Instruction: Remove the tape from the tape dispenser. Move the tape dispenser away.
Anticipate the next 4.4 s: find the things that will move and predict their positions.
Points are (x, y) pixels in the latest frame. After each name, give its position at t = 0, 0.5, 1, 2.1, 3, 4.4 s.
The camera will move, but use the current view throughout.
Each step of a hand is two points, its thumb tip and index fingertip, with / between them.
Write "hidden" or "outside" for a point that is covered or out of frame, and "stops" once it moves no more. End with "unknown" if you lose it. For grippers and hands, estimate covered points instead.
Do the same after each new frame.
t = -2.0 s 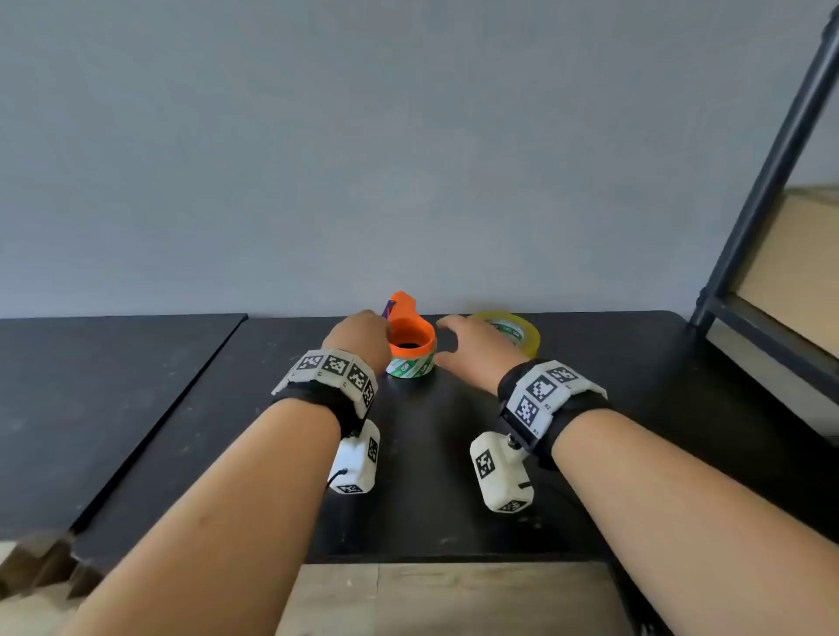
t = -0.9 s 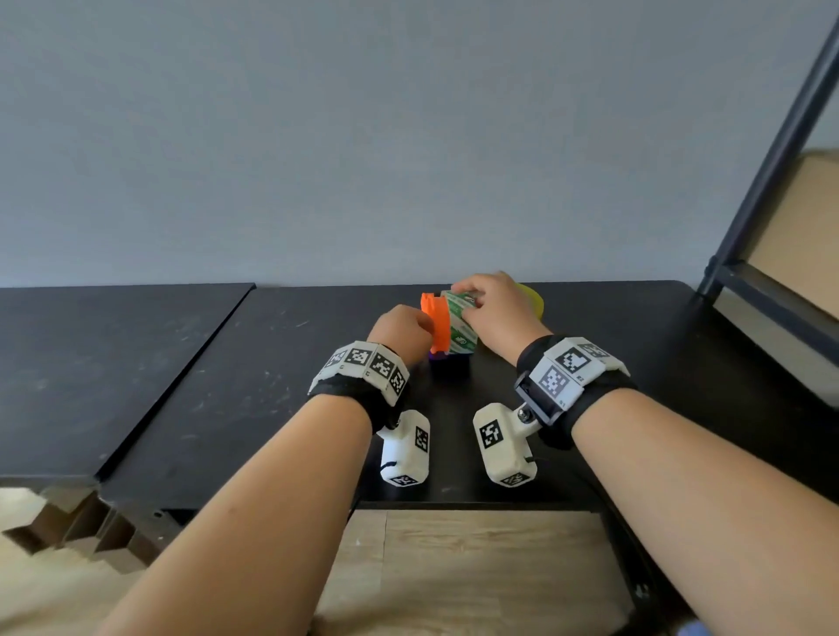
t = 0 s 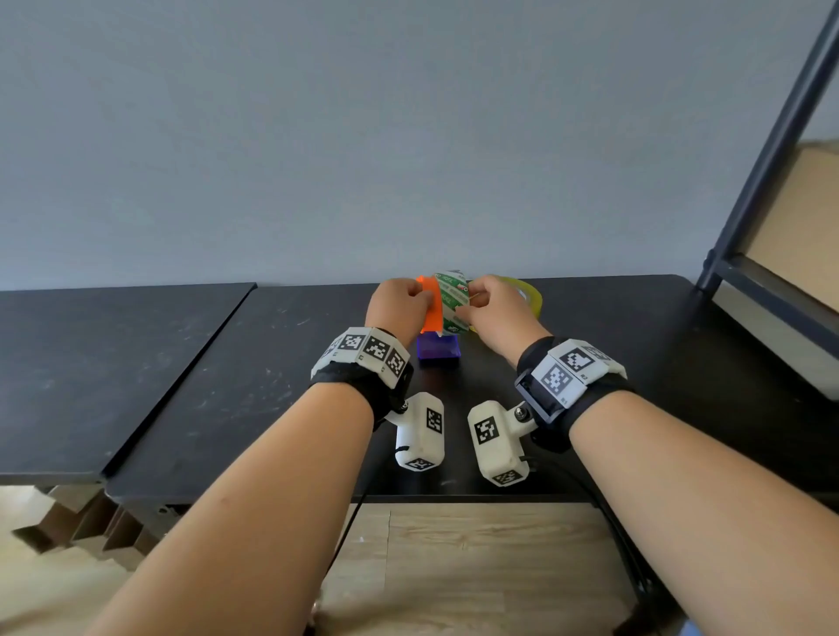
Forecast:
orange and purple tape dispenser: (434, 319) (391, 263) (394, 302) (383, 314) (387, 291) (390, 327)
green and white tape roll: (454, 302) (465, 288) (448, 292) (592, 337) (630, 328) (630, 328)
left hand: (426, 296)/(429, 313) (387, 281)/(392, 287) (383, 316)/(383, 308) (493, 298)/(495, 281) (395, 314)/(402, 312) (349, 326)/(356, 303)
right hand: (459, 304)/(465, 288) (470, 296)/(475, 285) (460, 303)/(459, 289) (608, 315)/(600, 302) (491, 319)/(478, 318) (405, 340)/(426, 314)

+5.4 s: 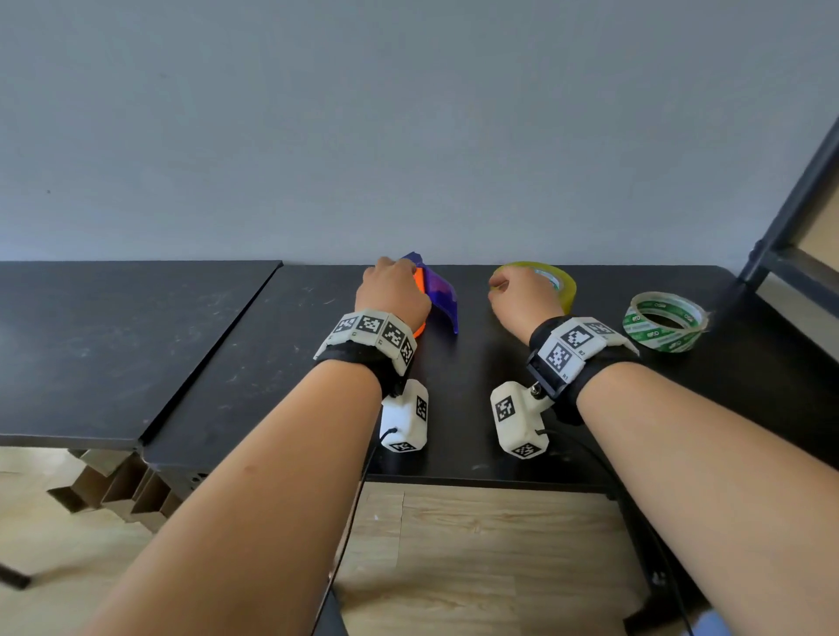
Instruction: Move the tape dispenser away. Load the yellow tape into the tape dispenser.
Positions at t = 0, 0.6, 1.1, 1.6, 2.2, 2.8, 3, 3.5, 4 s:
orange and purple tape dispenser: (430, 291) (404, 300) stops
yellow tape roll: (549, 283) (531, 291) (539, 275) (549, 257) (544, 252) (540, 249) (540, 250) (546, 255) (548, 255)
left hand: (406, 291)/(411, 273) (484, 290)/(492, 275) (506, 268)/(499, 254) (525, 235)/(532, 243) (540, 254)/(530, 241) (537, 250)/(528, 236) (534, 245)/(525, 232) (548, 256)/(532, 230) (541, 244)/(530, 232)
right hand: (498, 293)/(489, 289) (531, 313)/(528, 285) (540, 276)/(537, 273) (556, 250)/(549, 241) (558, 250)/(547, 255) (557, 267)/(539, 244) (552, 260)/(540, 236) (559, 252)/(543, 254) (555, 258)/(537, 239)

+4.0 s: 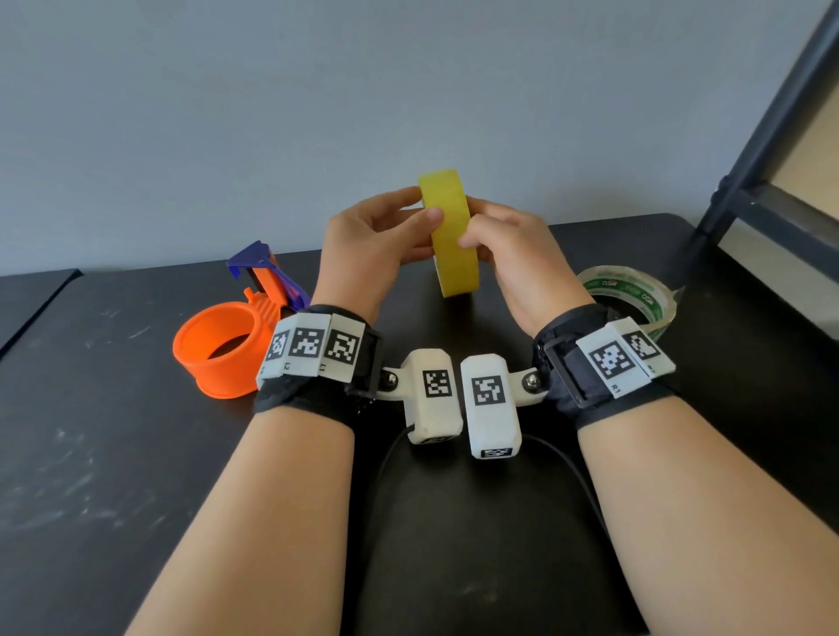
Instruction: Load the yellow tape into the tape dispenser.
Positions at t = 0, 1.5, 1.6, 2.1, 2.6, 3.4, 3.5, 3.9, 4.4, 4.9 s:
left hand: (436, 216)/(422, 197) (448, 225)/(425, 188) (446, 222)/(423, 187) (452, 224)/(425, 186) (445, 219)/(423, 184) (453, 230)/(436, 191) (454, 227)/(434, 193) (436, 213)/(424, 190) (462, 249)/(429, 185) (443, 220)/(420, 185)
right hand: (458, 238)/(427, 210) (465, 237)/(442, 223) (463, 236)/(432, 214) (469, 234)/(455, 232) (465, 235)/(445, 236) (466, 214)/(454, 229) (464, 222)/(463, 233) (460, 236)/(435, 235) (474, 233)/(468, 247) (465, 231)/(468, 236)

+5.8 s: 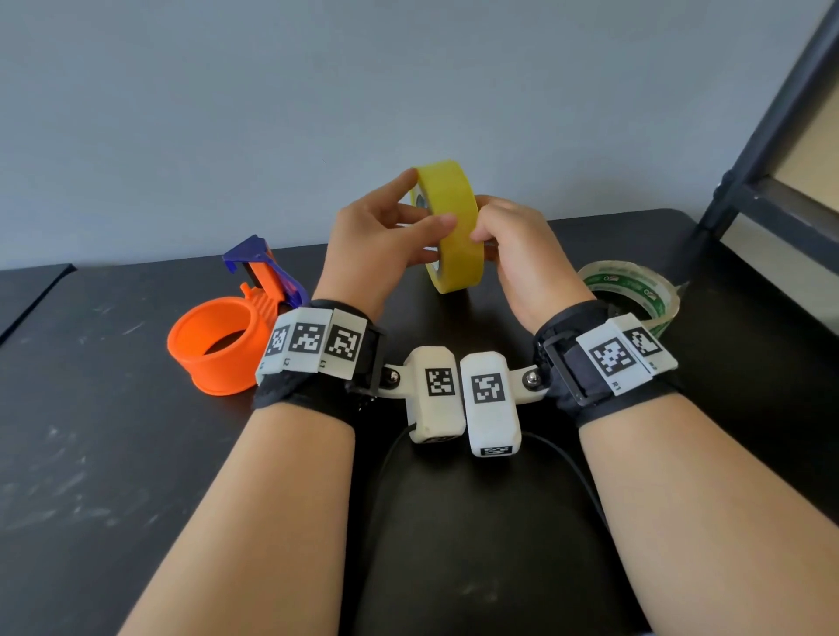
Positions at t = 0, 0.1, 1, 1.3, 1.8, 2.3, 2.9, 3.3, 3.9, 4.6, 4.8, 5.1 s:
left hand: (453, 218)/(414, 175) (445, 211)/(406, 175) (450, 229)/(412, 175) (446, 222)/(408, 175) (440, 214)/(409, 177) (456, 227)/(421, 184) (455, 223)/(421, 185) (455, 221)/(422, 186) (443, 206)/(415, 181) (420, 186)/(414, 156) (415, 190)/(425, 172) (426, 201)/(434, 175)
right hand: (468, 233)/(456, 234) (461, 235)/(445, 234) (468, 229)/(471, 242) (464, 238)/(447, 236) (461, 236)/(435, 231) (468, 227)/(449, 218) (464, 225)/(447, 226) (474, 249)/(439, 225) (465, 226)/(439, 223) (453, 250)/(425, 214) (452, 255)/(429, 216) (452, 259)/(423, 215)

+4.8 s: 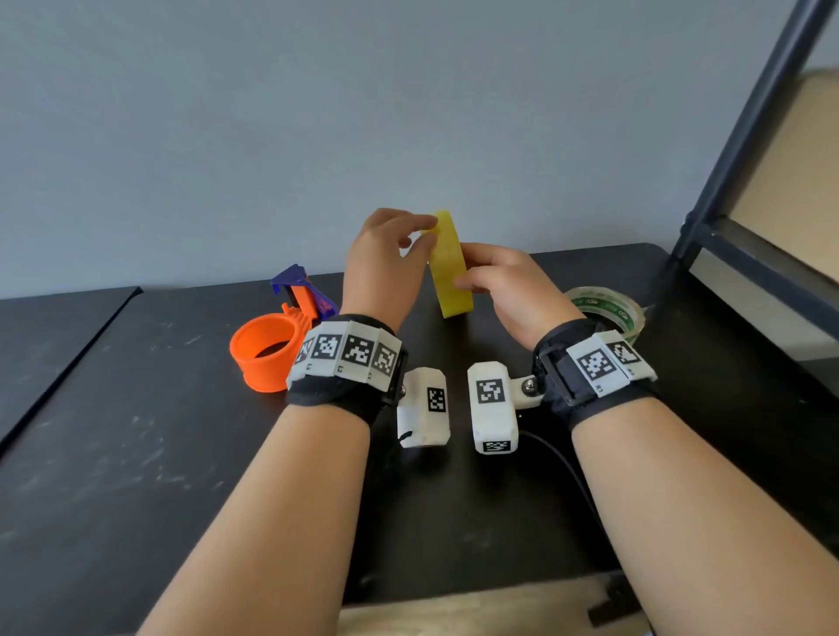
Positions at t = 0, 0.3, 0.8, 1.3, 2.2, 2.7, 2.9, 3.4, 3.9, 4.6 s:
orange and purple tape dispenser: (279, 336) (279, 336) (279, 336) (279, 336) (279, 336) (279, 336) (279, 336) (316, 332) (397, 338) (372, 335)
yellow tape roll: (450, 264) (449, 264) (448, 277) (450, 299) (451, 375) (446, 373) (441, 359) (419, 344) (488, 333) (365, 314)
left hand: (428, 231)/(435, 218) (436, 240)/(442, 221) (417, 236)/(417, 242) (399, 225)/(406, 230) (406, 243)/(414, 248) (350, 228)/(368, 209) (292, 296)/(307, 275) (298, 345)/(321, 325) (388, 338)/(395, 311) (333, 284)/(335, 254)
right hand: (457, 281)/(438, 250) (455, 283)/(434, 250) (439, 293)/(420, 265) (435, 264)/(435, 285) (442, 287)/(435, 290) (408, 305)/(426, 284) (406, 291)/(424, 271) (390, 277)/(414, 256) (459, 261)/(482, 237) (369, 238)/(406, 180)

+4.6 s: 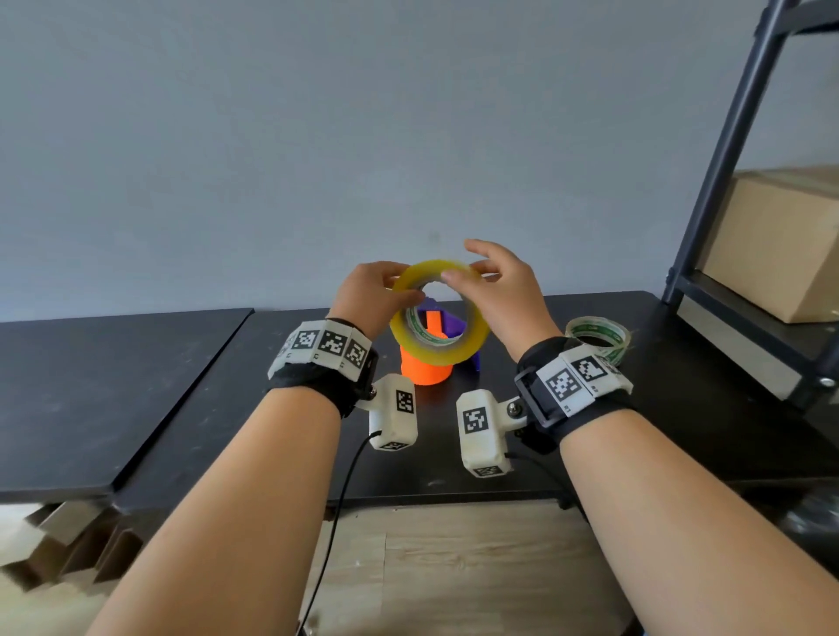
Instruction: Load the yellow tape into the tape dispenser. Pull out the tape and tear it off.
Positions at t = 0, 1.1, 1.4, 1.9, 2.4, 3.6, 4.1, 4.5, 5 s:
orange and purple tape dispenser: (433, 344) (433, 344) (433, 344) (433, 344) (433, 344) (437, 335) (441, 338) (445, 341) (449, 342)
yellow tape roll: (439, 312) (422, 322) (428, 326) (430, 346) (431, 361) (428, 335) (433, 337) (439, 337) (441, 339)
left hand: (421, 293)/(421, 277) (402, 310)/(405, 285) (405, 312)/(406, 315) (415, 332)/(410, 333) (421, 344)/(405, 347) (421, 324)/(435, 288) (434, 328)/(442, 288) (435, 334)/(438, 269) (430, 330)/(442, 299)
right hand: (449, 265)/(468, 236) (441, 299)/(451, 285) (449, 313)/(448, 322) (452, 331)/(450, 336) (443, 329)/(454, 313) (455, 296)/(446, 304) (440, 294)/(445, 315) (457, 300)/(464, 317) (471, 294)/(474, 307)

